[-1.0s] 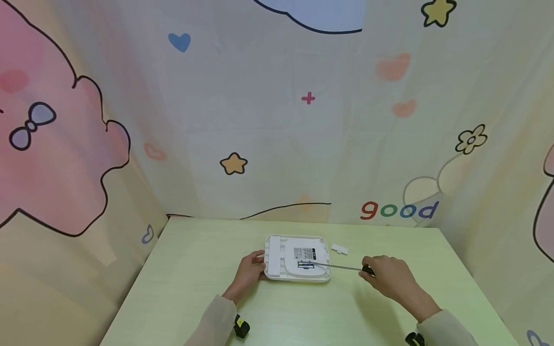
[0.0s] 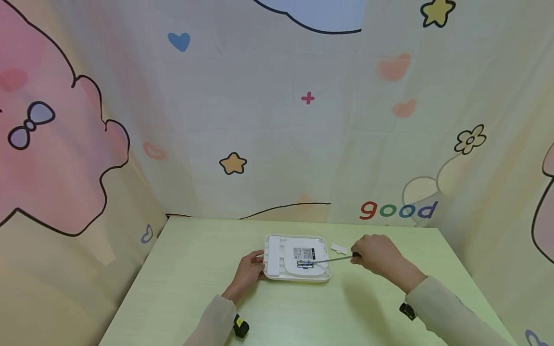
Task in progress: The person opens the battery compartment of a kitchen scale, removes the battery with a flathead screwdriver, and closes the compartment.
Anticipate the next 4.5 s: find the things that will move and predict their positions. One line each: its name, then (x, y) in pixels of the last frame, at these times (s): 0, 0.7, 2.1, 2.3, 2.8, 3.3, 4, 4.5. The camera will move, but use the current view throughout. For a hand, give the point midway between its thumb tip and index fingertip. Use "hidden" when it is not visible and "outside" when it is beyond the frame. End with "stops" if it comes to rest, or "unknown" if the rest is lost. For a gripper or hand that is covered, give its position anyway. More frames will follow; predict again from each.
black and yellow flathead screwdriver: (350, 257) (340, 247) (339, 242) (341, 243) (347, 246) (354, 252) (359, 258) (361, 263)
right hand: (352, 256) (343, 245) (342, 239) (344, 240) (351, 243) (356, 249) (360, 256) (361, 260)

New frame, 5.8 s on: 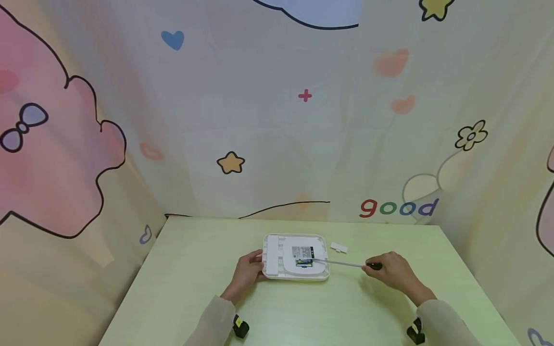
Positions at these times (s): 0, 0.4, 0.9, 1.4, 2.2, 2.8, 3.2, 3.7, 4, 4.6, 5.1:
black and yellow flathead screwdriver: (363, 266) (364, 264) (367, 259) (368, 254) (362, 254) (359, 256) (357, 257) (354, 255) (350, 254) (338, 248) (332, 248)
right hand: (360, 262) (363, 260) (364, 255) (367, 250) (363, 252) (359, 254) (358, 255) (355, 254) (352, 251) (343, 244) (337, 240)

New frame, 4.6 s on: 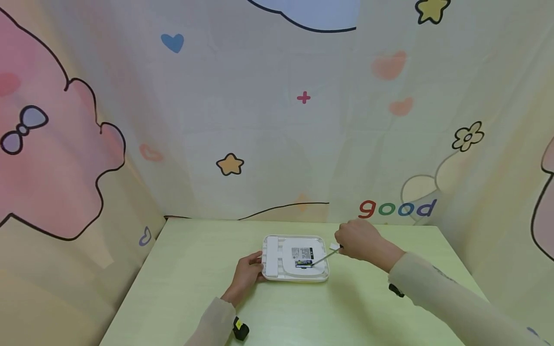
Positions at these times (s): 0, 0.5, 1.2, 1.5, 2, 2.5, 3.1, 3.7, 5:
black and yellow flathead screwdriver: (338, 249) (331, 249) (339, 249) (342, 249) (346, 252) (352, 255) (357, 260) (360, 267) (363, 271)
right hand: (342, 245) (337, 241) (342, 245) (346, 247) (349, 250) (353, 255) (359, 260) (359, 263) (360, 267)

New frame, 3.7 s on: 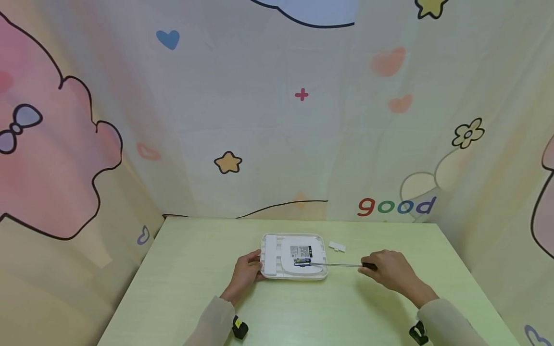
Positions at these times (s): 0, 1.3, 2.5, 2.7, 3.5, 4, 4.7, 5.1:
black and yellow flathead screwdriver: (359, 265) (362, 270) (381, 279) (383, 281) (392, 290) stops
right hand: (358, 261) (359, 265) (377, 274) (379, 277) (389, 283) (389, 285) (384, 269) (373, 260)

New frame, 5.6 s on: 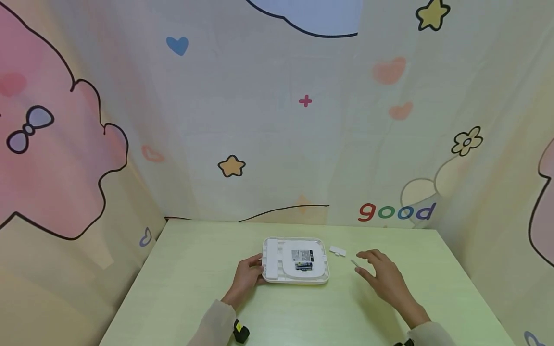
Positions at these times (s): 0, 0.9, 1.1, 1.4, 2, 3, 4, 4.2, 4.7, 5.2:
right hand: (354, 257) (327, 252) (323, 252) (319, 253) (312, 255) (313, 261) stops

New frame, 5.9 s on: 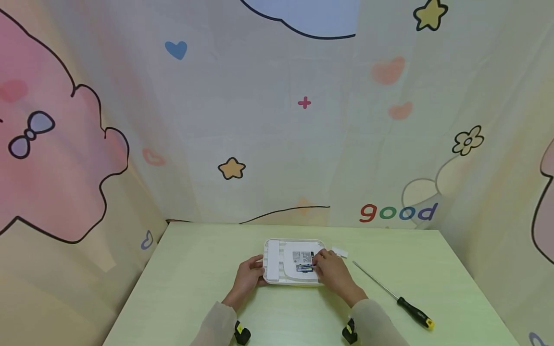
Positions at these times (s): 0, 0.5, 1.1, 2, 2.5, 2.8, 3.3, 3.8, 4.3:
small blue battery: (307, 266) (312, 264) (324, 258) (349, 252) (356, 252) stops
right hand: (315, 260) (318, 258) (329, 252) (352, 247) (359, 248) stops

